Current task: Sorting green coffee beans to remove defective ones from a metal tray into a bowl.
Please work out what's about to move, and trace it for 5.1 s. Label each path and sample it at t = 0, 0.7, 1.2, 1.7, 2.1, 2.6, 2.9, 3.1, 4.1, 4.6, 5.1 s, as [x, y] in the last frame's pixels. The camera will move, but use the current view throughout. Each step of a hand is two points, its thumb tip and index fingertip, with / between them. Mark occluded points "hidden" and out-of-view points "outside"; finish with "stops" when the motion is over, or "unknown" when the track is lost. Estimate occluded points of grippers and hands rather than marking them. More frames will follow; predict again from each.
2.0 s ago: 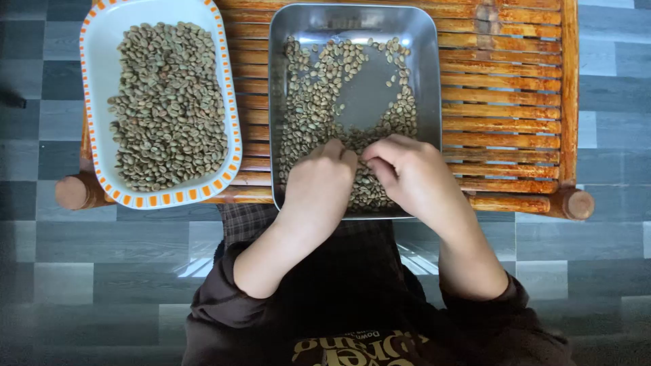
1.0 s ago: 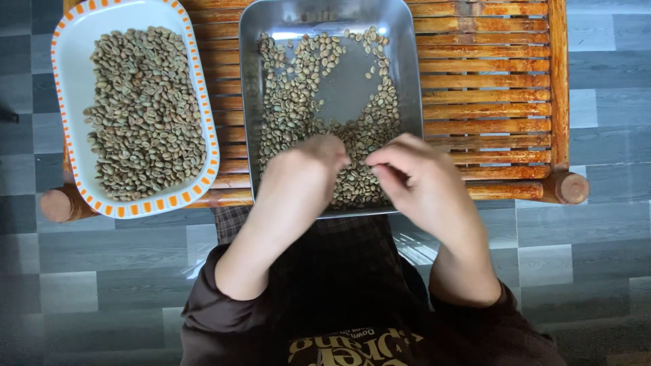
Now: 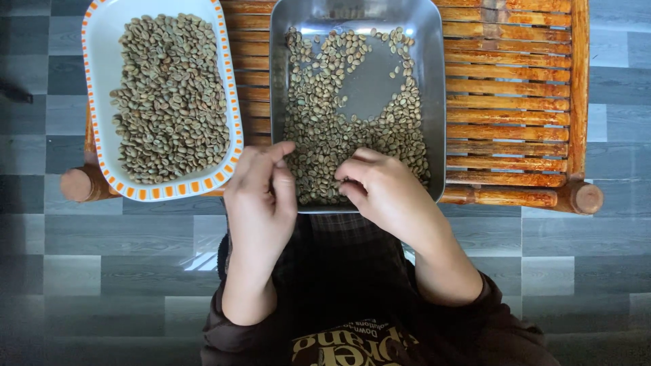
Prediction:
small bunch of green coffee beans: hidden hidden [303, 167] [332, 165] hidden hidden hidden hidden hidden hidden hidden
left hand: [275, 163]/[296, 148] [284, 169]/[301, 155] [307, 174]/[326, 147] [307, 152]/[347, 136] [186, 109]/[171, 73] [242, 157]/[234, 155] [250, 160]/[235, 150] [245, 162]/[232, 154] [329, 148]/[329, 151] [238, 146]/[245, 134] [315, 166]/[319, 146]
right hand: [345, 190]/[338, 184] [341, 184]/[328, 172] [363, 161]/[351, 156] [360, 160]/[354, 151] [350, 175]/[345, 161] [345, 170]/[337, 170] [320, 184]/[315, 170] [330, 178]/[324, 172] [383, 145]/[363, 136] [372, 156]/[357, 150] [348, 170]/[344, 164]

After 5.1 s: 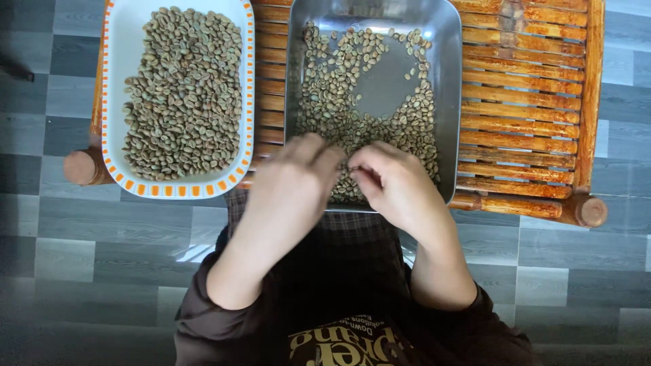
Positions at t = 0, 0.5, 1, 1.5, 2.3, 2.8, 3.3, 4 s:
small handful of green coffee beans: hidden hidden hidden hidden [422, 139] [371, 165] hidden hidden
left hand: [329, 170]/[334, 151] [339, 165]/[342, 166] [240, 124]/[233, 137] [329, 152]/[328, 129] [354, 154]/[383, 135] [336, 130]/[390, 134] [109, 118]/[162, 68] [335, 131]/[339, 123]
right hand: [359, 176]/[355, 170] [399, 167]/[390, 159] [361, 169]/[365, 163] [378, 170]/[366, 163] [447, 120]/[440, 106] [487, 138]/[407, 121] [398, 123]/[390, 100] [371, 148]/[362, 147]

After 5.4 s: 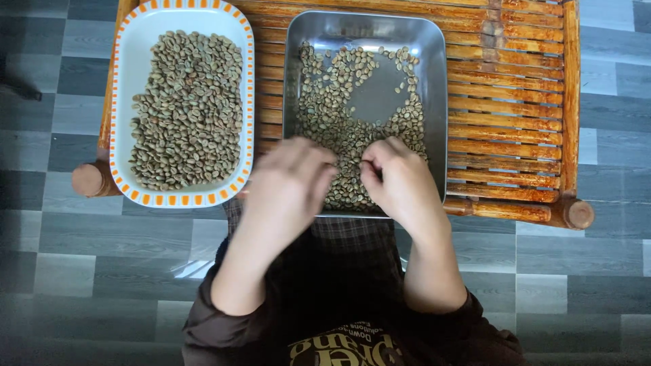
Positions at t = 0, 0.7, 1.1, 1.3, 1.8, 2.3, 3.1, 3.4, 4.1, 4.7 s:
left hand: [332, 166]/[333, 161] [349, 164]/[360, 161] [349, 167]/[357, 155] [345, 166]/[353, 163] [329, 145]/[339, 142] [305, 147]/[315, 145] [335, 163]/[334, 162] [341, 159]/[352, 157] [209, 136]/[233, 118] [199, 139]/[187, 120]
right hand: [368, 167]/[365, 165] [400, 173]/[392, 166] [396, 161]/[387, 159] [391, 164]/[383, 162] [381, 165]/[369, 159] [348, 186]/[339, 175] [383, 160]/[375, 161] [390, 159]/[376, 158] [357, 80]/[347, 68] [297, 118]/[328, 137]

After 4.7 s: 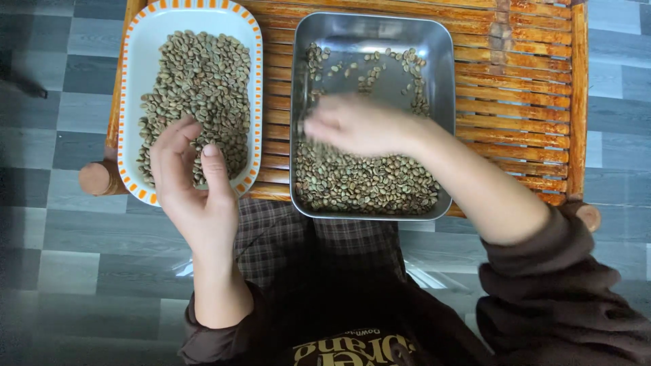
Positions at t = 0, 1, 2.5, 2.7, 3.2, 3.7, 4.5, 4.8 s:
left hand: [213, 147]/[202, 129] [352, 182]/[359, 178] [285, 154]/[274, 165] [222, 135]/[217, 151] [365, 177]/[364, 168] [358, 169]/[372, 162] [283, 139]/[286, 126] [373, 177]/[382, 168]
right hand: [308, 125]/[338, 143] [374, 190]/[369, 172] [381, 176]/[393, 185] [388, 172]/[397, 181] [375, 186]/[371, 180] [391, 173]/[387, 168] [402, 164]/[392, 158] [407, 167]/[400, 161]

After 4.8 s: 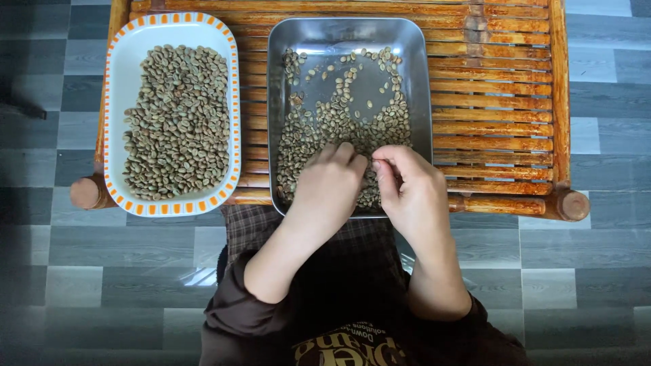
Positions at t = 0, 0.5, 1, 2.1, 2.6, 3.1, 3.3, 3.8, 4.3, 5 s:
left hand: [353, 175]/[361, 165] [347, 160]/[352, 158] [230, 130]/[219, 135] [343, 164]/[344, 161] [358, 166]/[370, 155] [361, 166]/[372, 158] [341, 161]/[353, 156] [226, 151]/[204, 139] [343, 176]/[344, 165] [301, 148]/[313, 145]
right hand: [380, 162]/[373, 157] [384, 168]/[372, 163] [353, 180]/[348, 173] [370, 168]/[363, 156] [367, 162]/[371, 153] [374, 164]/[378, 153] [367, 164]/[368, 155] [352, 181]/[352, 156] [363, 174]/[355, 170] [391, 152]/[379, 148]

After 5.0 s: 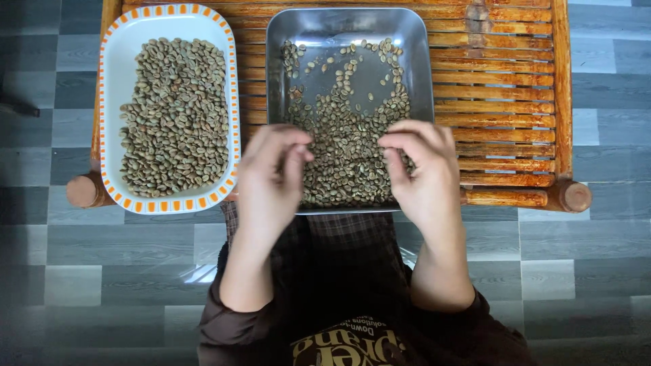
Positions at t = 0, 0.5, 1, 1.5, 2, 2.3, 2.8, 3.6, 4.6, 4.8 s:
few green coffee beans: hidden hidden [353, 157] [367, 149] [370, 160] [372, 166] [383, 157] hidden hidden hidden
left hand: [299, 143]/[312, 140] [205, 143]/[196, 131] [303, 151]/[307, 146] [351, 160]/[360, 146] [356, 170]/[363, 165] [357, 171]/[361, 168] [265, 149]/[282, 135] [316, 145]/[345, 135] [312, 136]/[314, 128] [334, 157]/[344, 142]
right hand: [391, 147]/[379, 143] [330, 175]/[314, 167] [358, 152]/[347, 144] [382, 160]/[367, 128] [377, 171]/[368, 126] [372, 175]/[365, 134] [372, 165]/[369, 137] [399, 166]/[347, 130] [397, 165]/[373, 156] [408, 155]/[390, 141]

